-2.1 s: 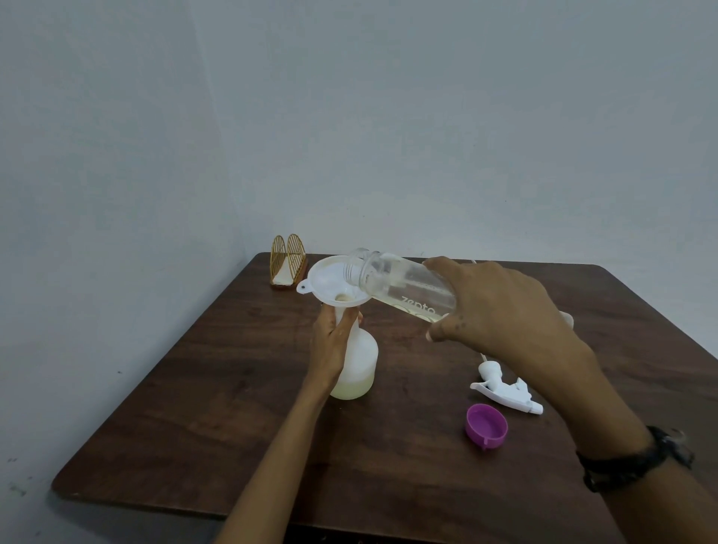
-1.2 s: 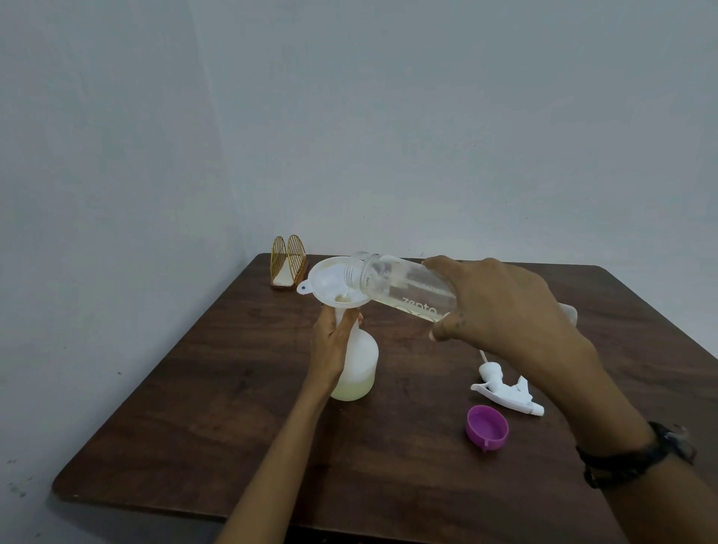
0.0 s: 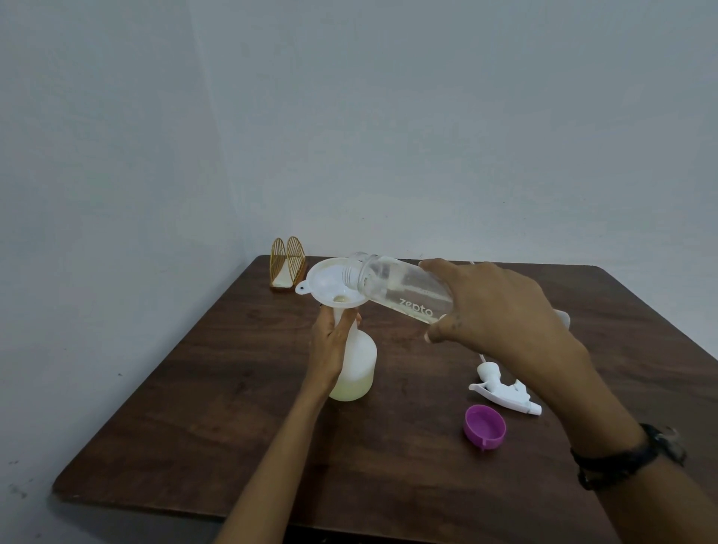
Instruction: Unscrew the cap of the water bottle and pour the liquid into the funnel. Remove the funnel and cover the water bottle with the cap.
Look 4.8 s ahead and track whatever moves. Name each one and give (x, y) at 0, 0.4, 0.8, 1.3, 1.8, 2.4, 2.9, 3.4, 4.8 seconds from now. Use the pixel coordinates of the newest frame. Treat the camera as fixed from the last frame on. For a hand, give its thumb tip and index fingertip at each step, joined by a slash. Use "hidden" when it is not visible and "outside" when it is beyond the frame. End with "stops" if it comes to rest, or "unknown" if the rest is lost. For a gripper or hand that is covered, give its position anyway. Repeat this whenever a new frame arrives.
clear glass water bottle: (441, 297) (436, 312) (438, 312) (444, 324) (446, 327) stops
white plastic funnel: (337, 284) (337, 284) (337, 284) (337, 284) (337, 284) (337, 284) (340, 282) (338, 276) (341, 266)
left hand: (352, 302)/(357, 306) (350, 303)/(358, 307) (351, 303)/(357, 304) (352, 305)/(354, 299) (360, 307)/(346, 294) (351, 327)/(338, 312) (302, 274)/(314, 277) (300, 271)/(311, 268) (302, 258)/(308, 251)
right hand: (416, 315)/(414, 252) (410, 328)/(420, 272) (403, 330)/(433, 292) (409, 340)/(443, 310) (412, 344)/(447, 311) (386, 339)/(393, 310) (366, 271)/(357, 282) (362, 272)/(354, 282) (368, 247)/(357, 262)

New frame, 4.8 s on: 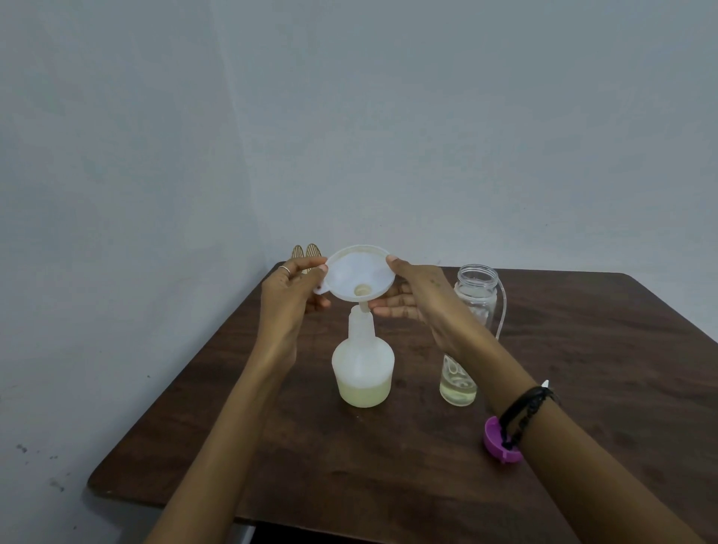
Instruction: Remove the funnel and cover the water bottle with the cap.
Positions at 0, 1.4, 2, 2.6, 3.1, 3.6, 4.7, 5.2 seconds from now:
white plastic funnel: (359, 274) (413, 419) (409, 424) stops
purple bottle cap: (501, 441) (501, 441) (501, 441) (520, 417) (530, 267) (486, 277) (483, 278) (480, 278)
left hand: (322, 266)/(328, 259) (385, 421)/(381, 418) (411, 397)/(411, 391) (485, 335)/(429, 283) (502, 333)/(471, 296) (497, 336)/(473, 304) (512, 309)/(465, 304) (497, 327)/(471, 302)
right hand: (386, 255)/(376, 270) (443, 433)/(436, 408) (476, 422)/(477, 394) (484, 415)/(509, 366) (507, 259)/(540, 249) (472, 281)/(474, 257) (461, 278)/(483, 263) (466, 282)/(474, 257)

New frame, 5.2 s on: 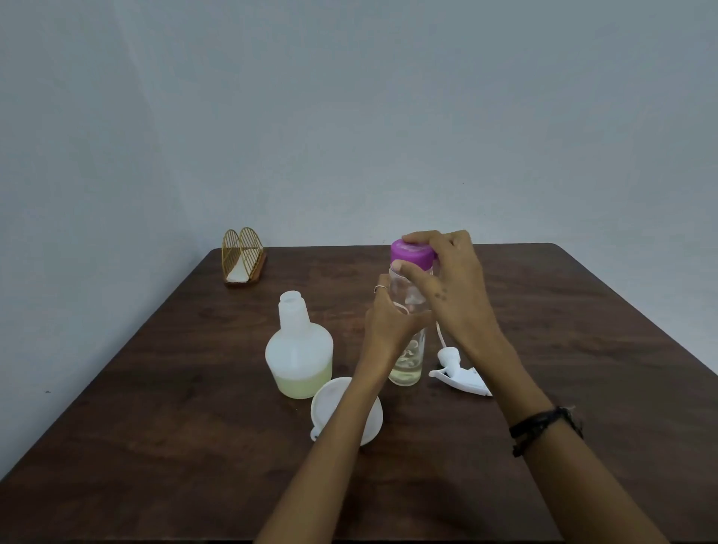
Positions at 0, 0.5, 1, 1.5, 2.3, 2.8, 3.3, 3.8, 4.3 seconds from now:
white spray nozzle with tube: (460, 377) (460, 377) (460, 377) (460, 377) (460, 377) (460, 377) (460, 377) (460, 377) (440, 380)
left hand: (433, 304)/(409, 280) (439, 287)/(421, 281) (435, 309)/(402, 276) (433, 299)/(404, 273) (423, 293)/(399, 276) (438, 299)/(400, 275) (416, 338)/(401, 289) (407, 347)/(389, 316) (391, 332)/(375, 303)
right hand: (398, 260)/(407, 234) (414, 255)/(407, 227) (365, 260)/(385, 248) (381, 260)/(417, 233) (400, 266)/(422, 238) (401, 263)/(434, 239) (406, 361)/(412, 313) (407, 372)/(402, 335) (428, 368)/(437, 356)

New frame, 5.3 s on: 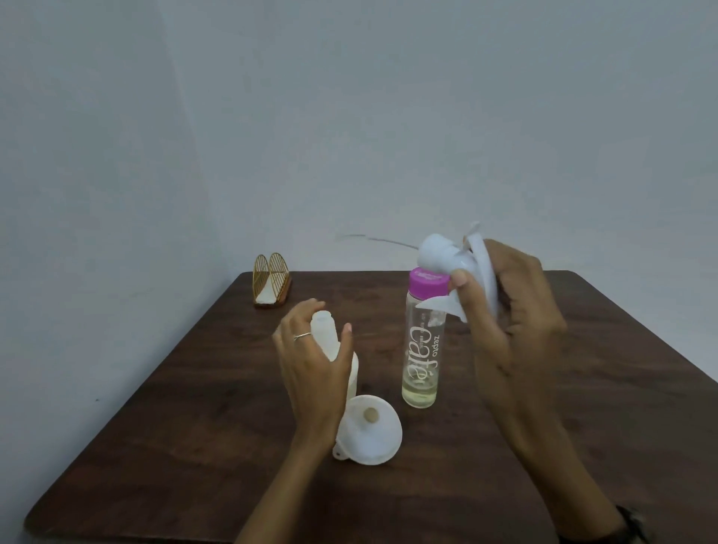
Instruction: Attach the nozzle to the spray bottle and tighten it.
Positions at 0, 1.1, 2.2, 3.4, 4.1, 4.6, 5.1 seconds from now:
white spray nozzle with tube: (466, 269) (365, 268) (473, 310) (311, 276) (307, 289) (311, 298) (314, 300)
left hand: (346, 321)/(318, 300) (345, 349)/(313, 333) (343, 349)/(313, 333) (344, 349)/(323, 336) (342, 347)/(316, 334) (342, 348)/(319, 332) (333, 353)/(325, 343)
right hand: (463, 268)/(467, 242) (410, 278)/(402, 255) (464, 282)/(442, 266) (315, 271)/(322, 265) (302, 299)/(316, 282) (303, 304)/(306, 290) (311, 283)/(308, 261)

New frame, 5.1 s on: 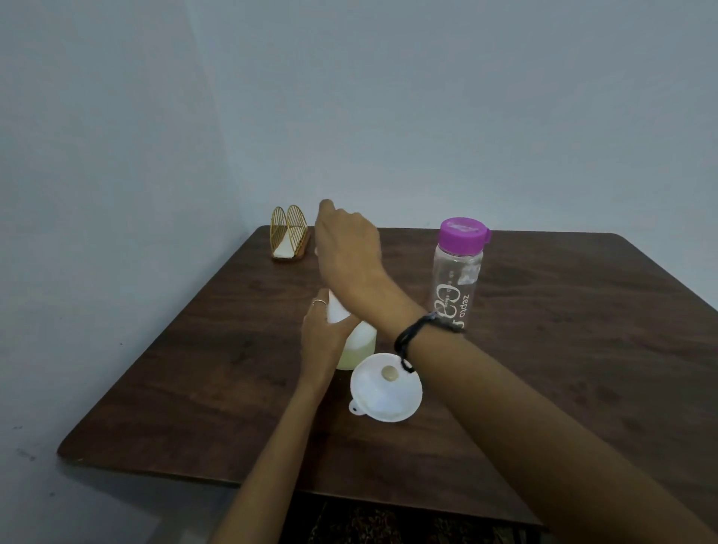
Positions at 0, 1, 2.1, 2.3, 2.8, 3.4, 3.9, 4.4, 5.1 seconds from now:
white spray nozzle with tube: (334, 243) (341, 245) (339, 248) (346, 252) (343, 251) (337, 238) (348, 252) (345, 251) (335, 253)
right hand: (331, 234)/(329, 209) (339, 208)/(336, 213) (338, 240)/(334, 223) (328, 236)/(339, 221) (358, 244)/(328, 246) (339, 210)/(363, 224) (324, 235)/(337, 228) (368, 256)/(362, 264) (322, 272)/(339, 270)

